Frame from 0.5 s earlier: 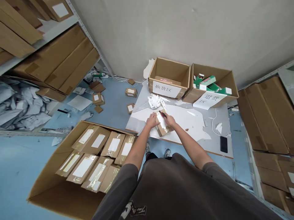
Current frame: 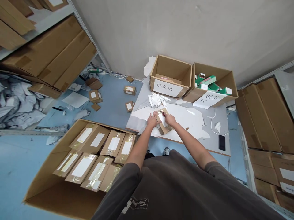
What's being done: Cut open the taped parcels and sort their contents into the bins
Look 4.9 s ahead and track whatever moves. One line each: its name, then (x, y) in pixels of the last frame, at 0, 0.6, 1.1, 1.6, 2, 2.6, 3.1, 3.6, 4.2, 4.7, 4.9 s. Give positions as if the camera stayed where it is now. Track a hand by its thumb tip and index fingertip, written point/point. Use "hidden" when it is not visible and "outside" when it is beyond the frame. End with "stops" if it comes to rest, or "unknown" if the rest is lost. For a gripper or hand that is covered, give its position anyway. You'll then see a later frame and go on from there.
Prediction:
red and black utility knife: (163, 114) (166, 118) (171, 127) (174, 132) (183, 137) (188, 125) (179, 127) (179, 128) (185, 128) (183, 128) (179, 127)
right hand: (165, 118)/(164, 112) (168, 124)/(166, 118) (175, 133)/(171, 127) (178, 138)/(174, 131) (186, 141)/(184, 135) (189, 123)/(186, 124) (180, 127)/(180, 128) (180, 127)/(179, 131) (186, 125)/(184, 129) (182, 128)/(181, 129) (180, 129)/(180, 128)

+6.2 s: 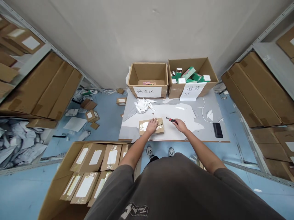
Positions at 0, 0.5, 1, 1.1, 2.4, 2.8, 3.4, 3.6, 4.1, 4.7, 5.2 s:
red and black utility knife: (173, 121) (167, 119) (166, 122) (167, 122) (174, 127) (172, 126) (170, 124) (171, 125) (172, 131) (176, 126) (171, 124)
left hand: (158, 126)/(158, 123) (149, 126)/(149, 119) (150, 126)/(145, 120) (150, 128)/(149, 121) (159, 133)/(161, 125) (164, 130)/(162, 123) (163, 132)/(162, 123) (164, 132)/(161, 121) (164, 131)/(162, 123) (162, 125)/(164, 119) (161, 123)/(163, 121)
right hand: (173, 121)/(172, 121) (169, 114)/(167, 117) (167, 118)/(166, 121) (168, 118)/(167, 121) (174, 123)/(174, 126) (172, 126)/(172, 126) (170, 124)/(171, 125) (170, 125)/(172, 127) (172, 130)/(172, 132) (174, 127)/(174, 127) (171, 126)/(171, 124)

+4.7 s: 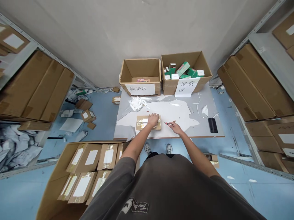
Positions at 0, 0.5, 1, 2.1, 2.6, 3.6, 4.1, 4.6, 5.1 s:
small cardboard parcel: (148, 122) (148, 122) (149, 124) (152, 124) (150, 125) (150, 125) (140, 123) stops
red and black utility knife: (170, 124) (165, 122) (166, 121) hidden (187, 125) stops
left hand: (156, 123)/(158, 117) (156, 122)/(157, 119) (156, 122)/(157, 121) (146, 124)/(147, 120) (146, 120)/(146, 118) (142, 122)/(142, 123) (137, 128)/(139, 124) (141, 137)/(139, 130) (141, 138)/(140, 135)

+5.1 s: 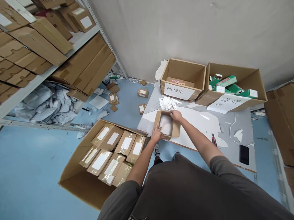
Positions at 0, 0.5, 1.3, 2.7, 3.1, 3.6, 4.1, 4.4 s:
small cardboard parcel: (166, 125) (167, 124) (168, 123) (169, 123) (169, 122) (168, 119) stops
white foam wrapping sheet: (166, 125) (166, 125) (166, 125) (169, 122) (168, 120) (167, 115) (181, 112) (193, 118)
left hand: (165, 138)/(164, 135) (165, 138)/(164, 135) (165, 137)/(165, 136) (166, 138)/(166, 136) (165, 137)/(164, 134) (166, 133)/(164, 133) (181, 117)/(182, 114) (190, 122)/(191, 119)
right hand: (171, 114)/(170, 112) (171, 111)/(171, 108) (168, 115)/(167, 108) (164, 132)/(162, 125) (168, 125)/(165, 122) (171, 123)/(168, 120) (182, 126)/(178, 117) (195, 130)/(202, 121)

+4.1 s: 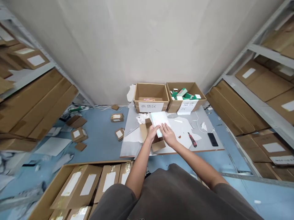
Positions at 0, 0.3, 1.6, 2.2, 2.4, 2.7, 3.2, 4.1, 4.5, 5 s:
white foam wrapping sheet: (160, 122) (170, 124) (171, 136) (172, 134) (172, 136) (171, 137) (172, 136) (171, 139) stops
left hand: (160, 125)/(161, 123) (169, 127)/(169, 125) (171, 140)/(168, 139) (180, 137)/(179, 136) (175, 141)/(174, 139) (174, 141)/(172, 138) (174, 140)/(172, 139) (178, 141)/(175, 139) stops
right hand: (164, 133)/(159, 127) (175, 132)/(177, 123) (176, 138)/(176, 136) (179, 132)/(179, 134) (182, 136)/(182, 136) stops

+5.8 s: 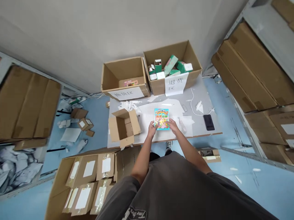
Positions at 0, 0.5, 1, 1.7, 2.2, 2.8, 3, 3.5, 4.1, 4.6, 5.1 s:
white foam wrapping sheet: (164, 125) (164, 125) (164, 125) (164, 125) (164, 125) (164, 125) (164, 125) (164, 125) (164, 125) (166, 127) (152, 120)
colorful turquoise product pack: (162, 119) (147, 111) (144, 105) (142, 103) (147, 104) (130, 78) (132, 71) (136, 81) stops
left hand: (160, 122)/(156, 122) (145, 119)/(138, 112) (136, 117)/(137, 108) (140, 118)/(136, 107) (144, 121)/(134, 107) (125, 93)/(120, 81) (123, 83)/(119, 71) (131, 94)/(127, 83) (155, 130)/(152, 124) (150, 132)/(150, 129) (146, 134)/(148, 130)
right hand: (165, 121)/(166, 120) (149, 115)/(151, 112) (143, 113)/(148, 106) (141, 115)/(141, 110) (147, 112)/(151, 100) (128, 92)/(124, 78) (126, 82)/(124, 67) (142, 89)/(141, 77) (170, 127)/(171, 118) (177, 133)/(177, 131) (152, 130)/(151, 128)

